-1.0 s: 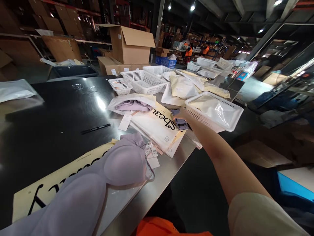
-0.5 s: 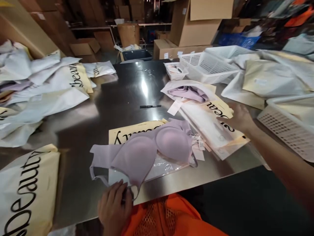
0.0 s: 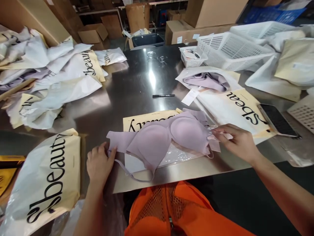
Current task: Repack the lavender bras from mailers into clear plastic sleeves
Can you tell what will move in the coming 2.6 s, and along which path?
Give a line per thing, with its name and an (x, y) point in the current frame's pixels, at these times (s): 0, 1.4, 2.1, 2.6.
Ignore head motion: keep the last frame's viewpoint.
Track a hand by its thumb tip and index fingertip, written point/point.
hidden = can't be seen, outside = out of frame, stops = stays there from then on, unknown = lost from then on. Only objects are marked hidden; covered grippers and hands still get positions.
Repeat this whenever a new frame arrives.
left hand: (113, 148)/(105, 144) (160, 148)/(161, 145) (180, 150)/(175, 159) (183, 154)/(179, 163)
right hand: (215, 133)/(213, 133) (182, 146)/(180, 144) (187, 155)/(183, 155) (186, 153)/(186, 152)

